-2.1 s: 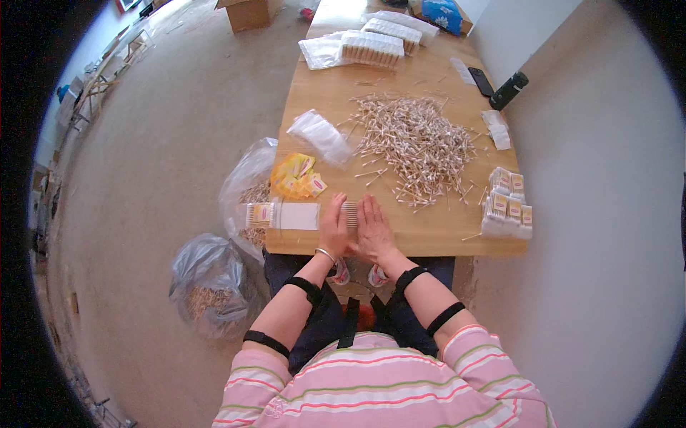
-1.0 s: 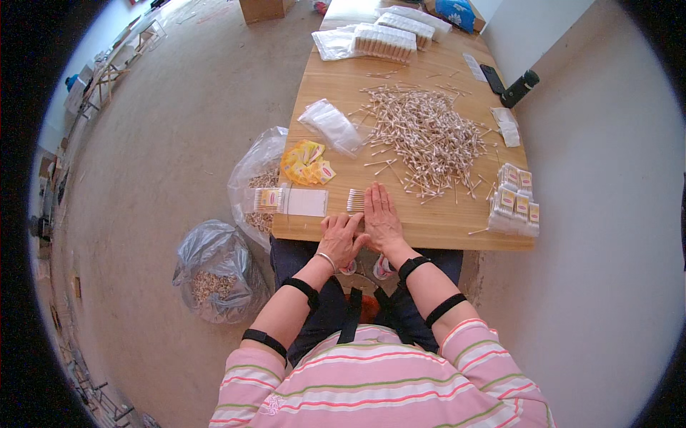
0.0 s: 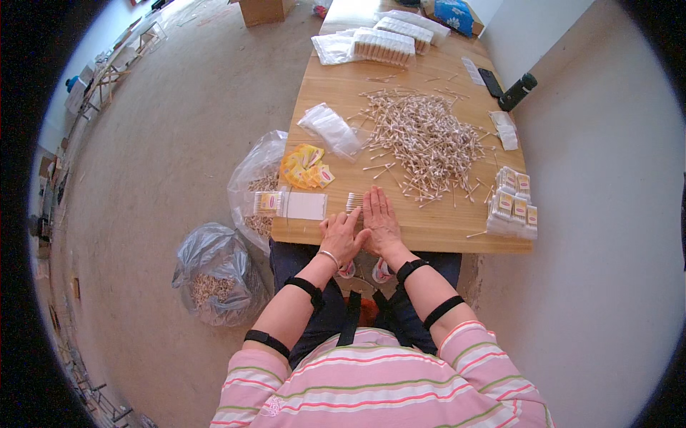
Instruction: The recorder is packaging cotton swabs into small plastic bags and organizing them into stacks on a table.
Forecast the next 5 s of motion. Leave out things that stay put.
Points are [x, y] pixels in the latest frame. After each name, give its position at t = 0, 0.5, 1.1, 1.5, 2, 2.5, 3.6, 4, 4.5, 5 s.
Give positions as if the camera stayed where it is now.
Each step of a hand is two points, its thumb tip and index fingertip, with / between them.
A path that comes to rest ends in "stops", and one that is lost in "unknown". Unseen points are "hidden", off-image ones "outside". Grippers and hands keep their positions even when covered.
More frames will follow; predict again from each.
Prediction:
aligned bunch of cotton swabs: [356, 203] [356, 204] [358, 204] [357, 205] [357, 206] [356, 208] [319, 208] [316, 209] [316, 209] [301, 208]
left hand: [368, 233]/[359, 207] [367, 227]/[358, 203] [364, 222]/[357, 199] [355, 223]/[355, 196] [357, 223]/[356, 197] [352, 221]/[351, 195] [307, 197]/[311, 187] [302, 198]/[310, 188] [304, 198]/[311, 188] [259, 199]/[257, 187]
right hand: [366, 222]/[369, 192] [362, 224]/[369, 192] [361, 223]/[369, 192] [357, 227]/[368, 192] [353, 230]/[369, 192] [352, 234]/[365, 197] [312, 228]/[330, 200] [310, 230]/[326, 199] [311, 231]/[326, 201] [297, 230]/[318, 198]

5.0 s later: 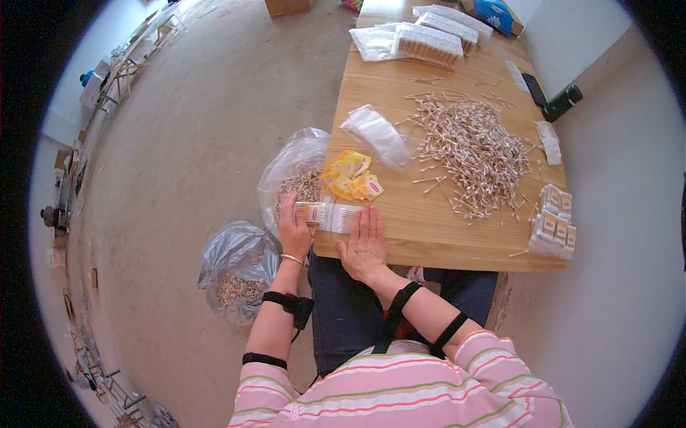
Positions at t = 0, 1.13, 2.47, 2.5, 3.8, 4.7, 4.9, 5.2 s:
left hand: [299, 208]/[295, 194] [304, 202]/[309, 194] [296, 209]/[298, 203] [295, 213]/[297, 208] [324, 205]/[323, 204] [315, 216]/[318, 214] [322, 217]/[323, 216] [312, 214]/[315, 214]
right hand: [339, 241]/[363, 209] [319, 240]/[338, 206] [316, 211]/[318, 195] stops

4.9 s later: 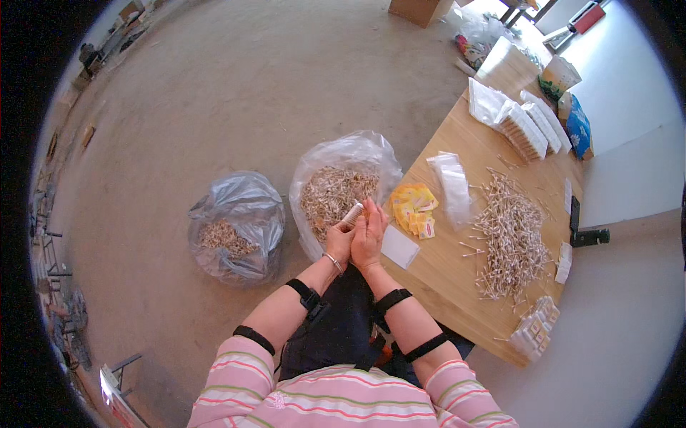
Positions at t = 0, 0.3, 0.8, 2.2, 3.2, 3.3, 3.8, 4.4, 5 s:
small labeled bag of cotton swabs: [354, 215] [353, 216] [355, 214] [347, 199] [434, 314] [434, 315] [439, 317] [442, 320] [444, 321]
left hand: [360, 224]/[360, 223] [356, 218]/[357, 218] [356, 205]/[358, 201] [356, 197]/[354, 199] [438, 325]/[441, 316] [437, 336]/[447, 322] [442, 332]/[447, 330] stops
right hand: [360, 217]/[369, 201] [362, 217]/[371, 202] [365, 217]/[373, 200] [347, 213]/[369, 192] [443, 308]/[445, 302] [438, 312]/[435, 302] [447, 327]/[455, 317] [452, 332]/[458, 332] [451, 334]/[457, 335]

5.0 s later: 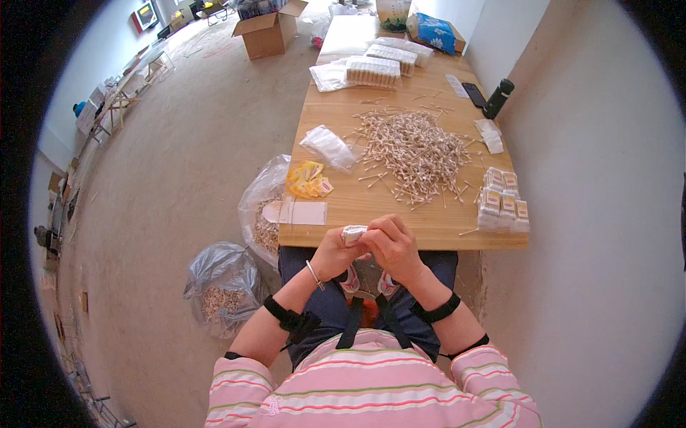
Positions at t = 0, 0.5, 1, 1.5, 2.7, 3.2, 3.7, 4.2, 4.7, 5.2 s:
small labeled bag of cotton swabs: [354, 235] [356, 243] [359, 243] [363, 228] stops
left hand: [370, 249]/[372, 244] [369, 250]/[368, 244] [372, 254]/[372, 246] [362, 227]/[363, 219] [362, 232]/[363, 224] [359, 232]/[361, 227] [361, 228]/[359, 219] [363, 226]/[362, 226] [362, 226]/[362, 229] [361, 226]/[360, 222]
right hand: [368, 242]/[369, 238] [369, 245]/[376, 238] [371, 242]/[374, 236] [369, 229]/[370, 228] [374, 231]/[372, 225] [380, 234]/[375, 226] [376, 232]/[375, 221] [369, 227]/[369, 226] [374, 223]/[375, 227] [372, 225]/[372, 219]

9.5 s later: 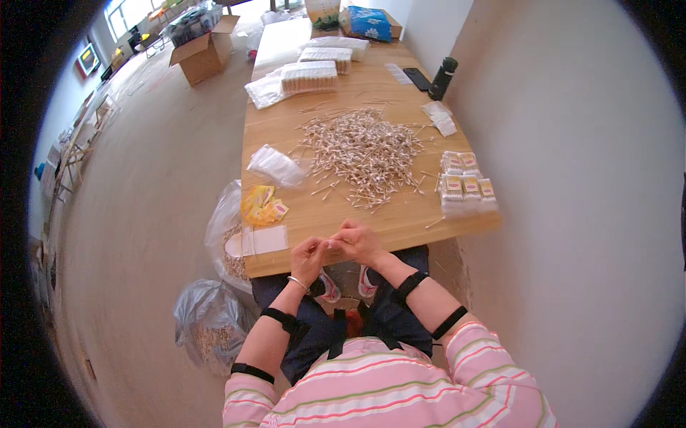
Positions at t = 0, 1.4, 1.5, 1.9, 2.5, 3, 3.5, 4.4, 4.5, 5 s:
small labeled bag of cotton swabs: [330, 246] [480, 191] [469, 188] stops
empty clear plastic bag: hidden hidden hidden hidden [288, 171] [308, 217] [292, 242] [218, 250] [219, 244] [226, 247]
left hand: [327, 243]/[327, 245] [319, 238]/[319, 240] [314, 239]/[314, 240] [318, 242]/[319, 240] [320, 243]/[320, 240] [299, 230]/[302, 229] [288, 243]/[288, 246] [230, 257]/[228, 259] [223, 254]/[226, 254] [234, 253]/[238, 254]
right hand: [333, 242]/[337, 240] [473, 191]/[485, 190] [431, 184]/[436, 178] [301, 192]/[302, 181] [313, 182]/[313, 182] [307, 233]/[310, 234] [299, 236]/[304, 235] [231, 241]/[234, 239] [227, 237]/[229, 235] [240, 237]/[241, 237]

